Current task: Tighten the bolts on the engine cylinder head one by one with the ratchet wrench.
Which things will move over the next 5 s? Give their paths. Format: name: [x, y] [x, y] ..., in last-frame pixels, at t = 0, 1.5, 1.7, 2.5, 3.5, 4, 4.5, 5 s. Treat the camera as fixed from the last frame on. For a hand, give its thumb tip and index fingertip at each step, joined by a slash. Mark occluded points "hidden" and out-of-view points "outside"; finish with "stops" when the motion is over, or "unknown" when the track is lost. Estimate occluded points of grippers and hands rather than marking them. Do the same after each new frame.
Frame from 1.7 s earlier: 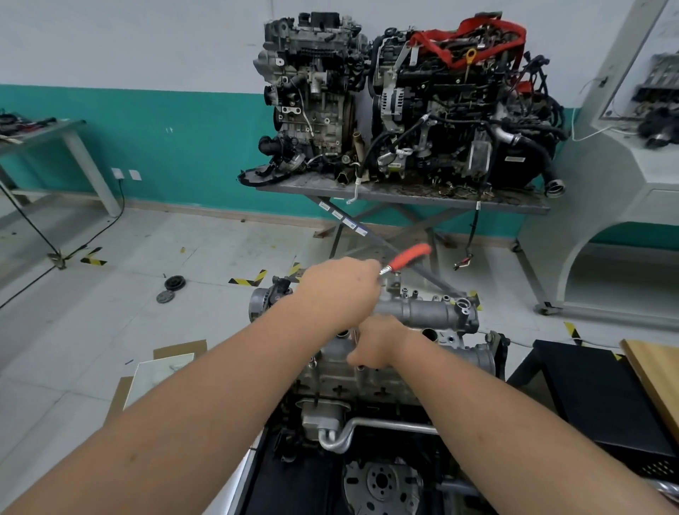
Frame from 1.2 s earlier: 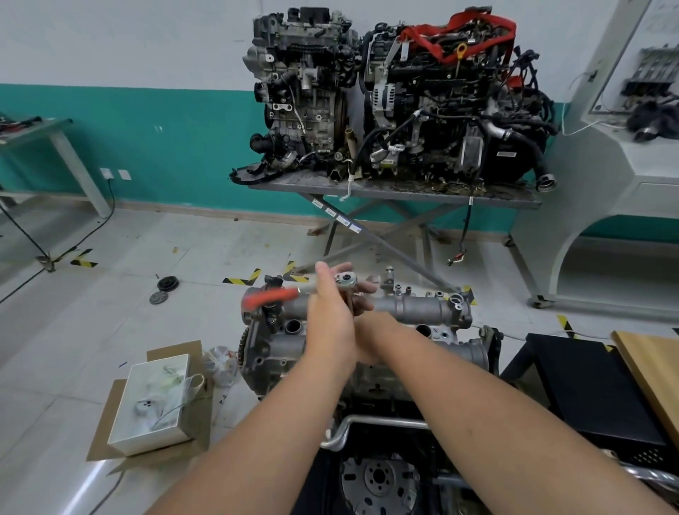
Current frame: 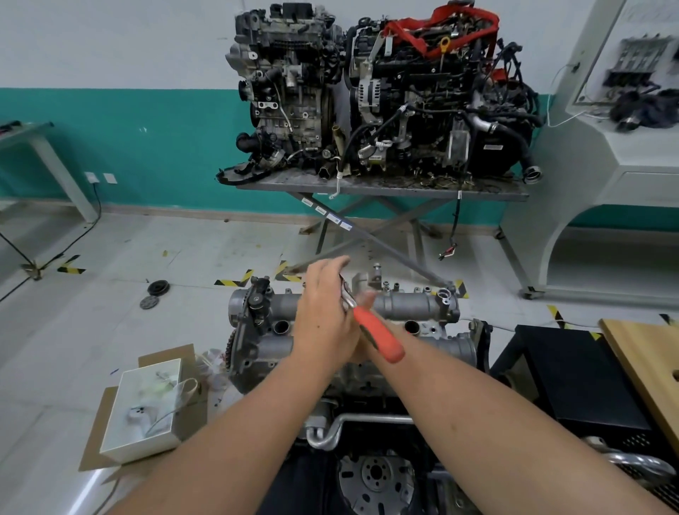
red-handled ratchet wrench with extension: [351, 305] [361, 299] [289, 300] [318, 259] [299, 266] [303, 263] [327, 255] [370, 280]
left hand: [366, 278]/[350, 262] [371, 283]/[351, 285] [306, 259]/[344, 263] [334, 271]/[341, 279] [309, 256]/[340, 267] [315, 255]/[339, 272] [339, 271]/[349, 280] [371, 281]/[340, 289]

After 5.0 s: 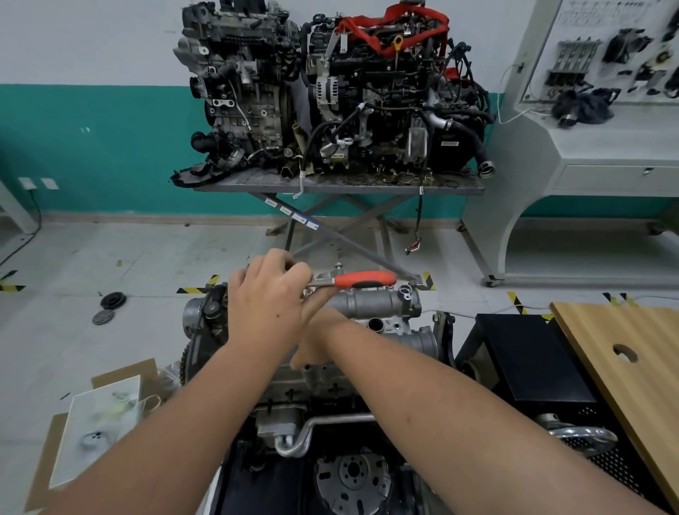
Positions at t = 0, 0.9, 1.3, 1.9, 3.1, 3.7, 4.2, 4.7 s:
red-handled ratchet wrench with extension: [329, 281] [261, 267] [302, 262] [238, 294] [304, 310] [245, 279] [278, 262] [324, 289]
left hand: [327, 283]/[297, 292] [271, 262]/[290, 268] [297, 270]/[298, 286] [258, 264]/[285, 266] [322, 285]/[305, 290] [260, 266]/[286, 284] [291, 277]/[297, 292] [322, 285]/[295, 301]
right hand: [293, 357]/[301, 345] [293, 358]/[302, 342] [293, 360]/[303, 343] [300, 344]/[302, 331] [288, 332]/[279, 316] [293, 358]/[302, 347] [288, 361]/[298, 341] [289, 359]/[293, 338]

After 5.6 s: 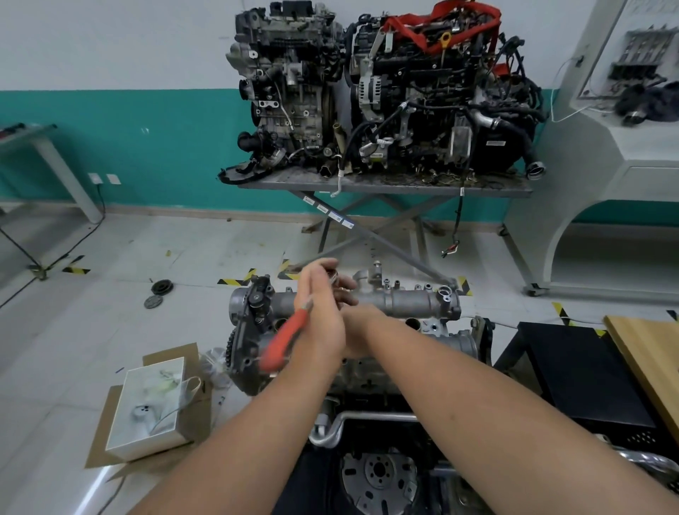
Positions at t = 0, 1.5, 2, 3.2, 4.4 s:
red-handled ratchet wrench with extension: [307, 308] [285, 291] [300, 263] [353, 262] [291, 237]
left hand: [317, 262]/[338, 265] [302, 259]/[336, 265] [320, 257]/[331, 272] [354, 269]/[348, 290] [297, 252]/[306, 244]
right hand: [339, 342]/[332, 326] [330, 352]/[338, 341] [329, 356]/[344, 341] [329, 350]/[342, 340] [303, 338]/[311, 356]

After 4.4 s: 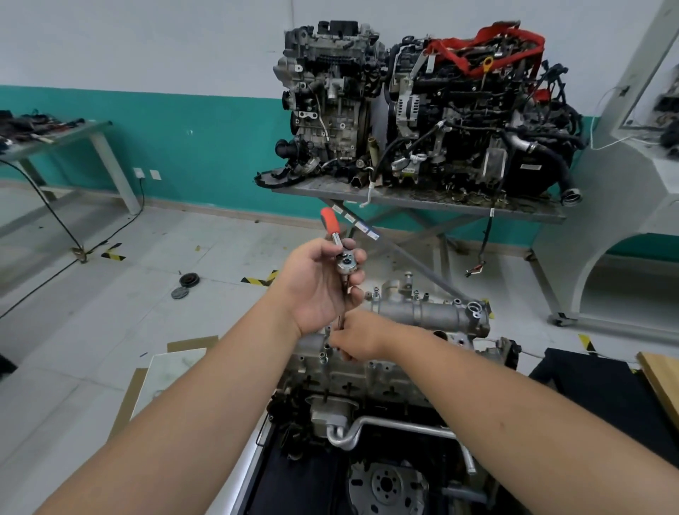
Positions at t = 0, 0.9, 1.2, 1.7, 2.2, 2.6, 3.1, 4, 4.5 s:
red-handled ratchet wrench with extension: [337, 240] [312, 253] [312, 254] [319, 254] [348, 264] [362, 309] [281, 268] [314, 297] [355, 270]
left hand: [345, 254]/[355, 247] [324, 266]/[325, 249] [325, 261]/[333, 246] [324, 272]/[336, 255] [340, 285]/[355, 278] [370, 308]/[336, 297] [304, 250]/[332, 266] [328, 351]/[320, 343] [324, 353]/[322, 344]
right hand: [336, 337]/[343, 355] [320, 339]/[328, 354] [322, 339]/[329, 353] [321, 339]/[329, 353] [319, 338]/[328, 345] [321, 337]/[323, 336] [327, 252]/[317, 266] [314, 277]/[304, 266] [306, 267]/[300, 268]

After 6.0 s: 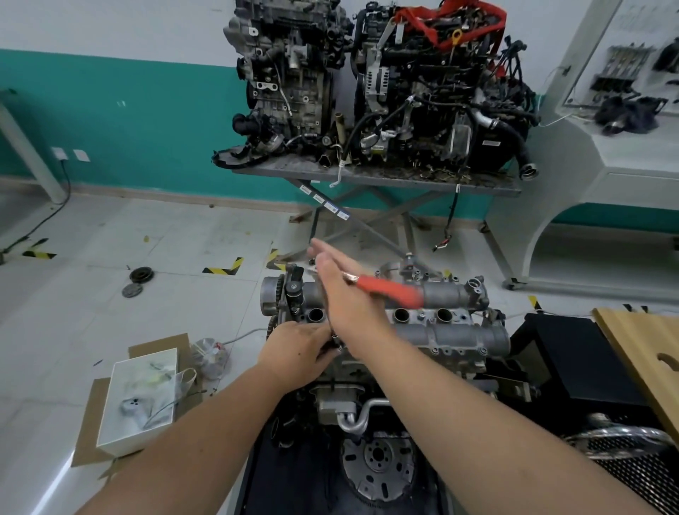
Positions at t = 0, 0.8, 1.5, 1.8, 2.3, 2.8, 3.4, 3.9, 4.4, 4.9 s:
red-handled ratchet wrench with extension: [351, 278] [314, 247] [322, 279] [313, 281] [372, 266] [304, 281] [318, 248] [334, 286] [304, 269] [393, 270]
left hand: [335, 347]/[326, 345] [336, 349]/[332, 338] [336, 349]/[329, 342] [335, 351]/[328, 343] [338, 346]/[329, 343] [338, 348]/[330, 339] [336, 349]/[332, 342] [337, 346]/[336, 331] [334, 351]/[331, 339] [336, 351]/[330, 341]
right hand: [317, 257]/[305, 239] [319, 246]/[326, 270] [334, 272]/[320, 262] [313, 274]/[310, 263] [320, 260]/[324, 267] [312, 273]/[313, 262] [313, 256]/[311, 268] [337, 272]/[320, 252] [305, 263]/[314, 251] [346, 248]/[348, 257]

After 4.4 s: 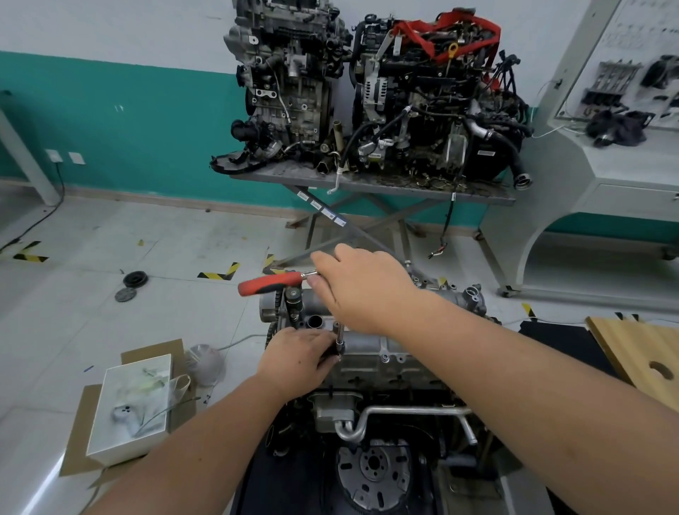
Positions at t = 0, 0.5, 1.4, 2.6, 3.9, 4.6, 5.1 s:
red-handled ratchet wrench with extension: [306, 276] [393, 278] [300, 280] [306, 282] [323, 290] [308, 261] [331, 257]
right hand: [308, 270]/[316, 258] [348, 256]/[351, 265] [302, 273]/[306, 247] [303, 278]/[313, 258] [326, 287]/[314, 256] [314, 256]/[328, 281] [317, 272]/[312, 276]

